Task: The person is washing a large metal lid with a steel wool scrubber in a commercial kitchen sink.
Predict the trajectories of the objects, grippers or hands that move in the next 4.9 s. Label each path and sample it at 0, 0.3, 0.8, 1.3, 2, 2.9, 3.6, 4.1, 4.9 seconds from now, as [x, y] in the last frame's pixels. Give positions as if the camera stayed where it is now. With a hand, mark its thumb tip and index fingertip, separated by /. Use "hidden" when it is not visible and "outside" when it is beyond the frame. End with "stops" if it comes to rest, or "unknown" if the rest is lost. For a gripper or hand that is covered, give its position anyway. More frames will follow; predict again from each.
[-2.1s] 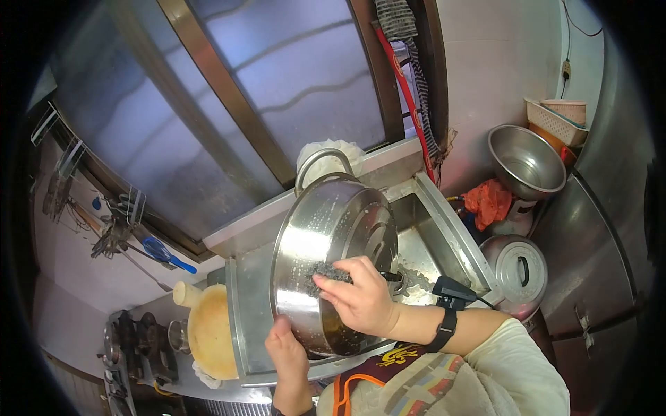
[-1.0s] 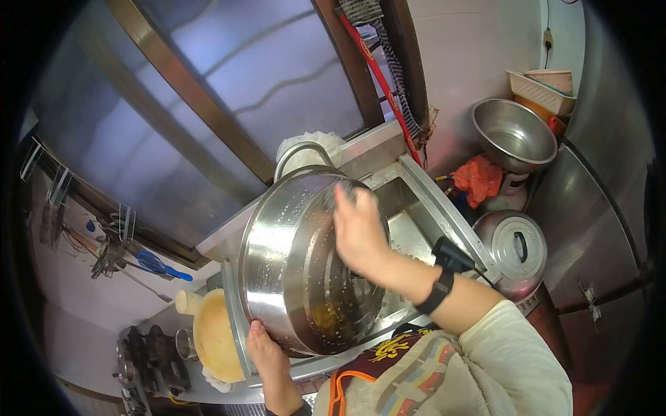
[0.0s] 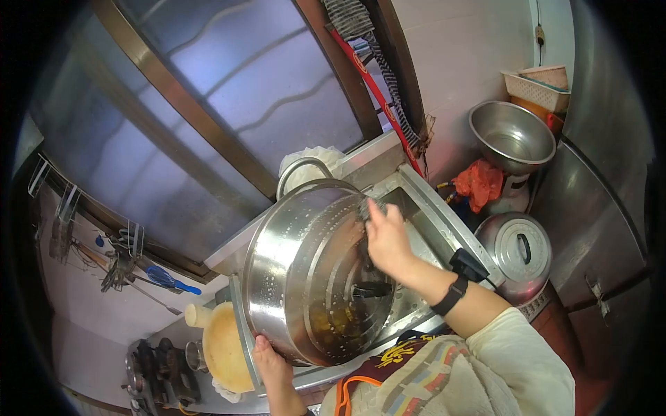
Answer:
large metal lid with black handle: [321, 272] [324, 271] [338, 265] [341, 260] [309, 277] [298, 323] [305, 303] [306, 300] [311, 294]
steel wool scrubber: [371, 209] [314, 250] [300, 274] [296, 257] [306, 199] [305, 290] [284, 306] [258, 311] [303, 284]
left hand: [257, 337]/[268, 323] [257, 333]/[269, 321] [278, 321]/[296, 329] [290, 314]/[306, 325] [255, 328]/[274, 326] [270, 375]/[283, 364] [287, 350]/[299, 342] [291, 347]/[299, 338] [292, 342]/[300, 335]
right hand: [370, 225]/[371, 200] [327, 270]/[307, 241] [311, 294]/[296, 278] [307, 277]/[299, 260] [315, 210]/[301, 196] [290, 275]/[287, 261] [300, 317]/[283, 308] [263, 315]/[254, 307] [320, 285]/[307, 281]

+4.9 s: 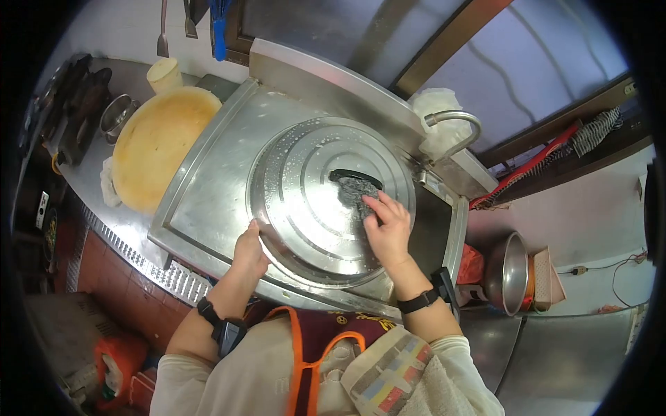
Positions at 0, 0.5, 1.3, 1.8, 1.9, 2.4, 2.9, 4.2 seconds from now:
large metal lid with black handle: [331, 200] [333, 199] [342, 201] [337, 201] [338, 201] [336, 200] [338, 199] [352, 206]
steel wool scrubber: [357, 194] [398, 191] [432, 134] [450, 181] [452, 184] [415, 191] [336, 217] [379, 254]
curved metal faucet: [468, 121] [468, 121] [467, 119] [471, 157] [470, 158] [466, 151] [466, 151] [451, 150]
left hand: [256, 221]/[269, 220] [250, 218]/[265, 216] [256, 211]/[268, 214] [254, 209]/[265, 211] [256, 208]/[267, 211] [254, 206]/[268, 207] [255, 206]/[266, 207] [273, 192]/[274, 199]
right hand: [372, 216]/[367, 199] [404, 215]/[404, 201] [448, 136]/[446, 112] [472, 185]/[457, 153] [474, 191]/[458, 160] [408, 218]/[419, 200] [361, 264]/[364, 237] [444, 180]/[438, 177]

